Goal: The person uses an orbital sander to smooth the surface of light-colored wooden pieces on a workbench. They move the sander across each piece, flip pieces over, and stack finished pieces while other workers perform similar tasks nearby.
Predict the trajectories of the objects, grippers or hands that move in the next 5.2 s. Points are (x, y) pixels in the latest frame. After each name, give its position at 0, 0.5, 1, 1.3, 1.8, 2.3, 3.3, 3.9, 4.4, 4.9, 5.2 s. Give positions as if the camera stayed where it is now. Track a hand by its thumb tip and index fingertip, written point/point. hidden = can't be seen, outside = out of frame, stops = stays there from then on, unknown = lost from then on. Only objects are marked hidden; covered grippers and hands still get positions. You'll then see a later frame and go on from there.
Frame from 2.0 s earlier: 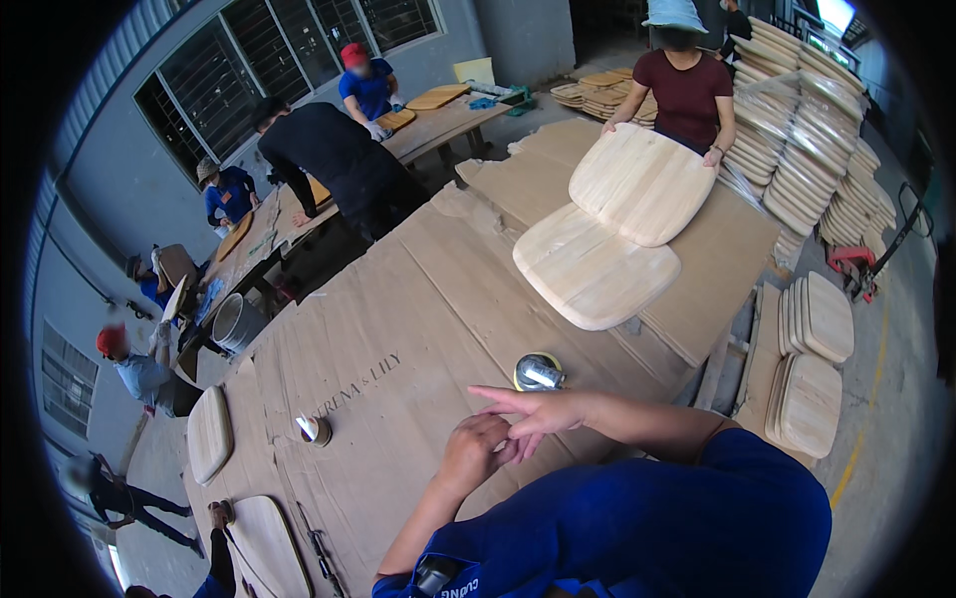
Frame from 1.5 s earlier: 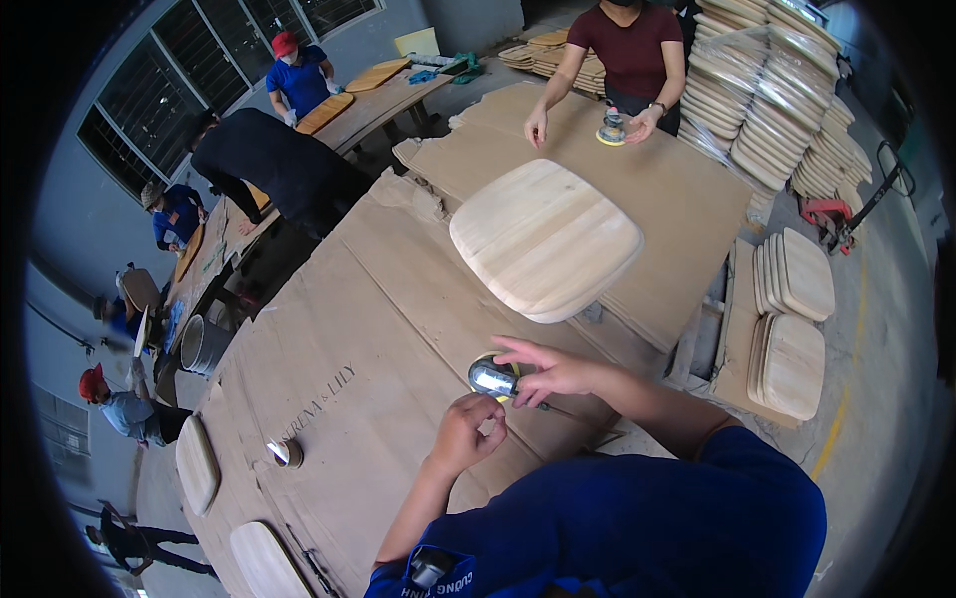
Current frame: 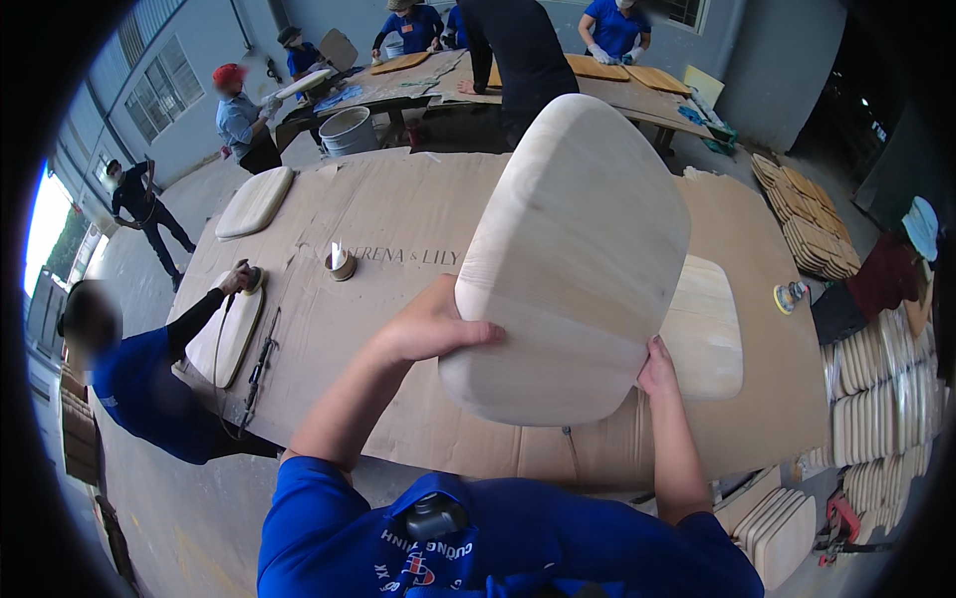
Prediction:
light wooden seat panel: (568, 262) (397, 339) (425, 363) (445, 360) (410, 370) (329, 377) (371, 353) (320, 378) (362, 358) (424, 410) (419, 379)
left hand: (496, 335)/(504, 294) (276, 418)/(286, 384) (298, 427)/(302, 390) (327, 416)/(323, 388) (310, 422)/(302, 397) (245, 417)/(233, 384) (279, 398)/(265, 379) (305, 361)/(266, 338) (278, 399)/(265, 398) (295, 422)/(325, 415) (322, 389)/(334, 382)
right hand: (652, 334)/(643, 322) (500, 338)/(519, 310) (519, 351)/(547, 329) (542, 335)/(569, 277) (529, 347)/(552, 298) (451, 374)/(473, 330) (467, 307)/(499, 253) (346, 347)/(343, 275) (399, 348)/(417, 283) (548, 369)/(542, 327) (519, 413)/(525, 374)

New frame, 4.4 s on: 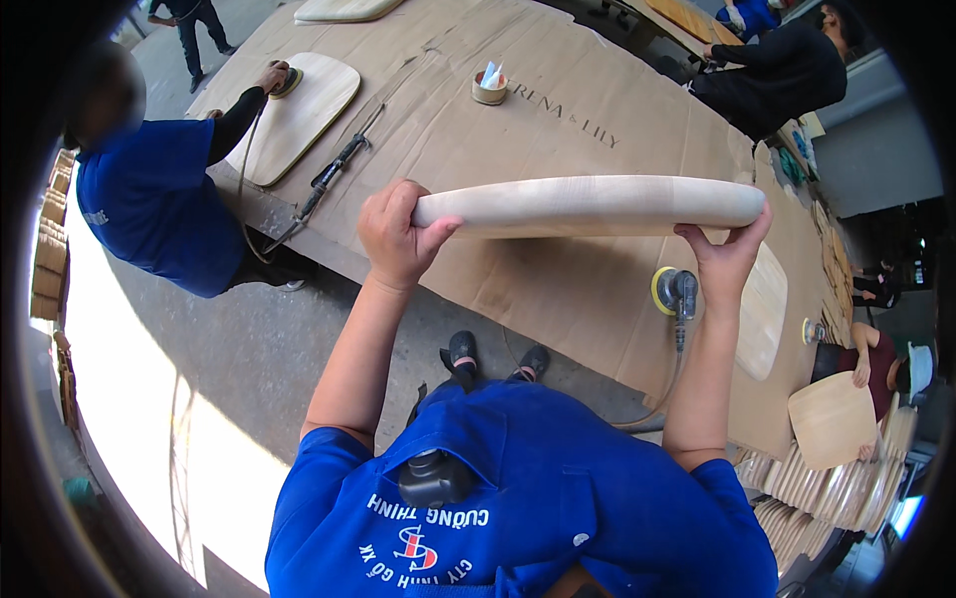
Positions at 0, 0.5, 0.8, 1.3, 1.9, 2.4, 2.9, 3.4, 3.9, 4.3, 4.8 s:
light wooden seat panel: (589, 206) (592, 284) (561, 245) (542, 246) stops
orbital sander with yellow pad: (675, 292) (675, 292) (675, 292) (669, 288) (597, 342) (641, 227) (606, 329) (629, 201) (574, 163) (525, 153) (486, 160)
left hand: (468, 214)/(420, 207) (431, 251)/(465, 252) (447, 217)/(454, 212) (433, 256)/(419, 241) (454, 250)/(432, 223) (453, 250)/(432, 223) (458, 254)/(435, 226) (458, 255)/(437, 226) (462, 257)/(438, 228) stops
right hand: (671, 222)/(741, 186) (747, 300)/(745, 263) (658, 318)/(664, 284) (664, 293)/(681, 265) (601, 369)/(589, 336) (640, 234)/(649, 207) (607, 350)/(609, 315) (626, 207)/(639, 179) (570, 170)/(579, 139) (524, 162)/(525, 131) (490, 169)/(481, 139)

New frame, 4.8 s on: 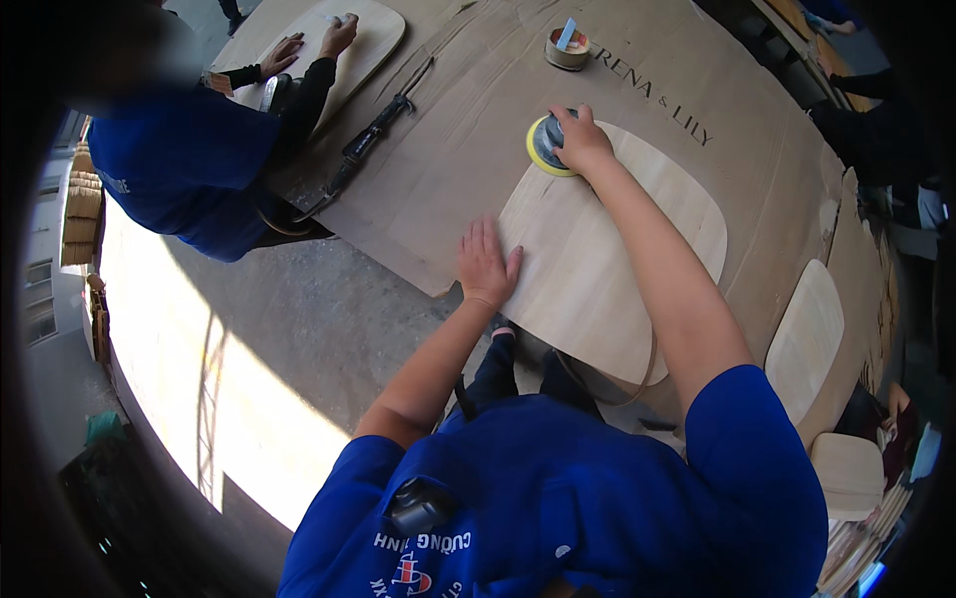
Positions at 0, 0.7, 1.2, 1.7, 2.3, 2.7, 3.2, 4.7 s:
orbital sander with yellow pad: (556, 142) (560, 151) (485, 238) (491, 244) (529, 333) (666, 371) (543, 311) (622, 329)
left hand: (520, 251)/(487, 216) (477, 282)/(472, 270) (401, 295)/(405, 291) (397, 295)/(401, 289) (466, 243)/(462, 233) (517, 224)/(493, 197) (514, 223)/(493, 195) (525, 290)/(526, 241)
right hand: (559, 150)/(552, 112) (560, 161)/(562, 122) (499, 249)/(477, 218) (504, 262)/(479, 235) (543, 341)/(519, 316) (659, 389)/(676, 359) (542, 331)/(523, 301) (634, 347)/(621, 315)

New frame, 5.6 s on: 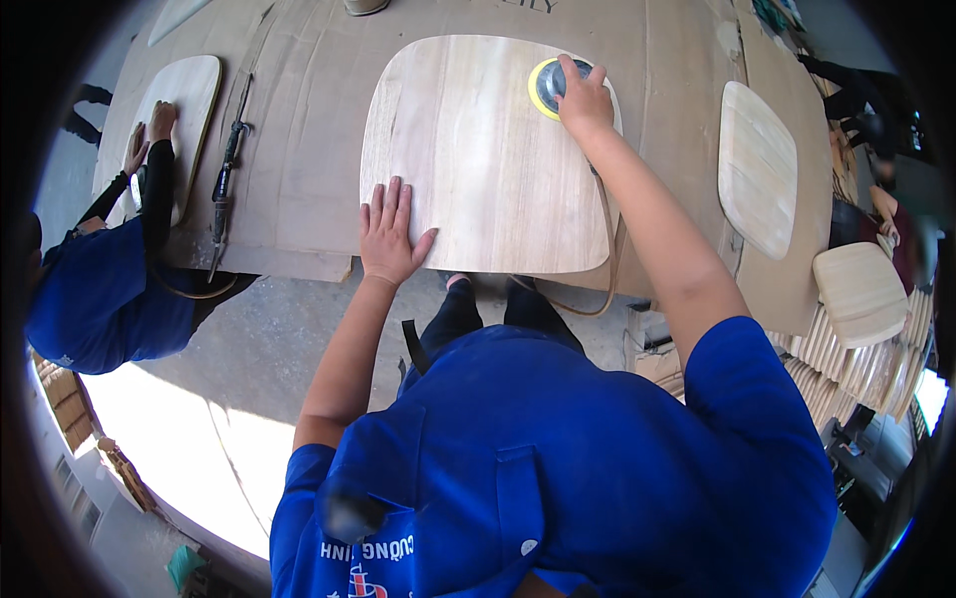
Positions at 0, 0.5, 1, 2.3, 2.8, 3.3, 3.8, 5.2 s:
light wooden seat panel: (488, 154) (488, 154) (488, 154) (493, 152) (483, 152) (336, 129) (320, 121) (313, 123)
orbital sander with yellow pad: (560, 87) (504, 112) (409, 149) (684, 246) (688, 227) (682, 227) (683, 226) (711, 269)
left hand: (430, 230)/(405, 186) (436, 230)/(403, 184) (431, 231)/(384, 191) (578, 120)/(567, 79) (597, 219)/(601, 194) (435, 186)/(439, 157) (394, 176)/(399, 162) (713, 159)/(683, 154)
right hand: (560, 99)/(561, 65) (513, 126)/(504, 89) (425, 158)/(396, 133) (670, 263)/(695, 233) (677, 240)/(696, 208) (673, 237)/(692, 206) (671, 241)/(701, 212) (755, 228)/(763, 232)

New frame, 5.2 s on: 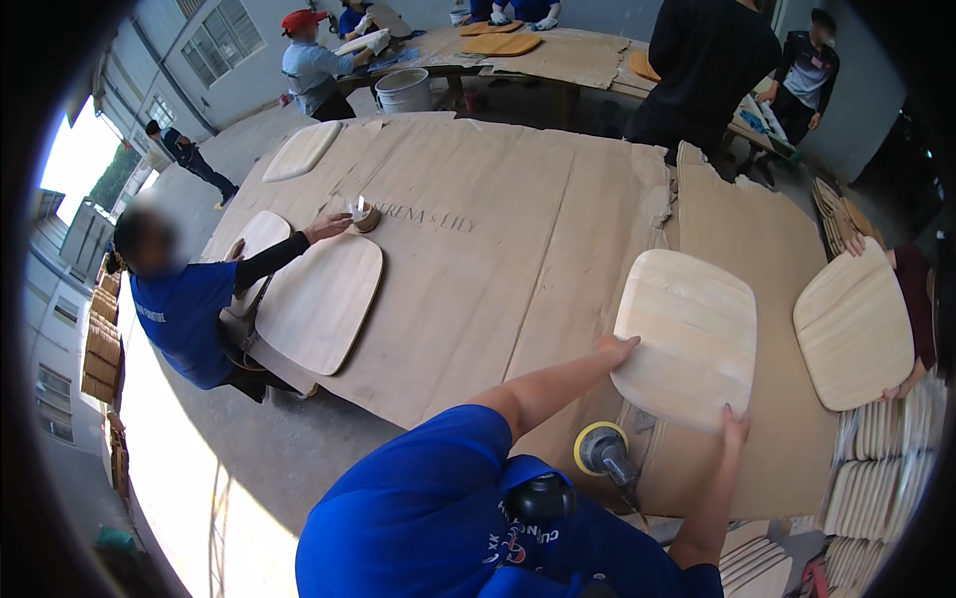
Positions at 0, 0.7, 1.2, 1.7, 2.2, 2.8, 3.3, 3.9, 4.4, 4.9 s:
light wooden seat panel: (686, 339) (595, 271) (496, 300) (488, 358) (493, 376) stops
orbital sander with yellow pad: (602, 450) (602, 450) (602, 450) (602, 450) (602, 445) (601, 445) (601, 445) (532, 470) (555, 424) (557, 409)
left hand: (639, 339)/(617, 342) (542, 237)/(523, 223) (413, 325)/(435, 302) (414, 429)/(433, 420) (510, 477)/(539, 468) (523, 463)/(553, 454) (551, 399)/(578, 380) (495, 347)/(505, 319) unknown
right hand: (724, 405)/(742, 407) (612, 378)/(621, 374) (628, 387)/(610, 387) (546, 433)/(562, 426) (605, 446)/(629, 434) (596, 462)/(616, 430) (595, 460)/(619, 433) (536, 489)/(530, 458) (550, 440)/(563, 409) (556, 423)/(567, 391)

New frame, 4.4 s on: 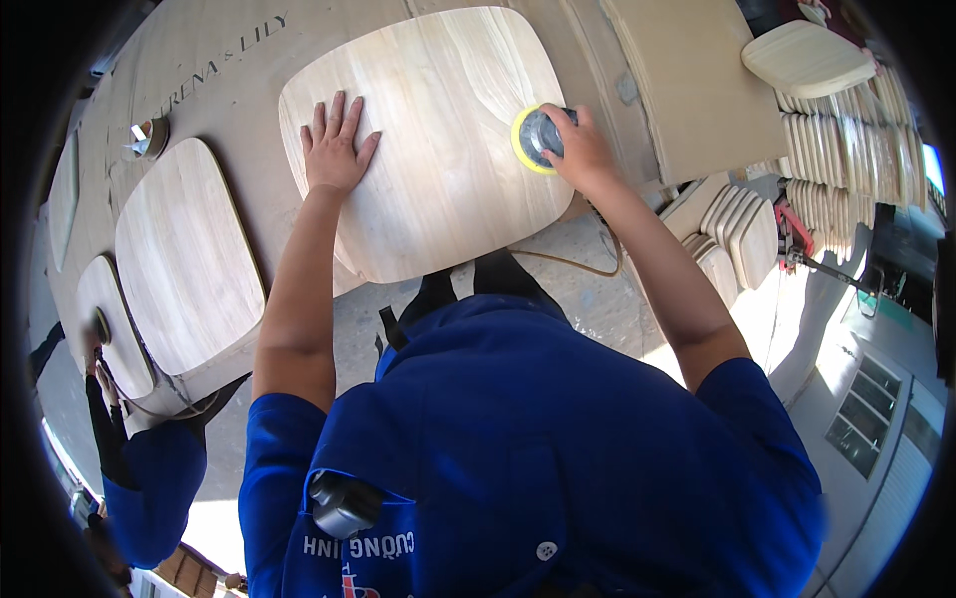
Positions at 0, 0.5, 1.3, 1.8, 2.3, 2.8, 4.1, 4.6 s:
orbital sander with yellow pad: (544, 138) (533, 121) (536, 127) (556, 144) (546, 161) (530, 109) (397, 32) (479, 21)
right hand: (548, 158)/(542, 117) (541, 137)/(534, 95) (542, 141)/(538, 101) (559, 167)/(552, 127) (556, 180)/(540, 143) (536, 122)/(524, 82) (402, 41)/(383, 12) (483, 29)/outside

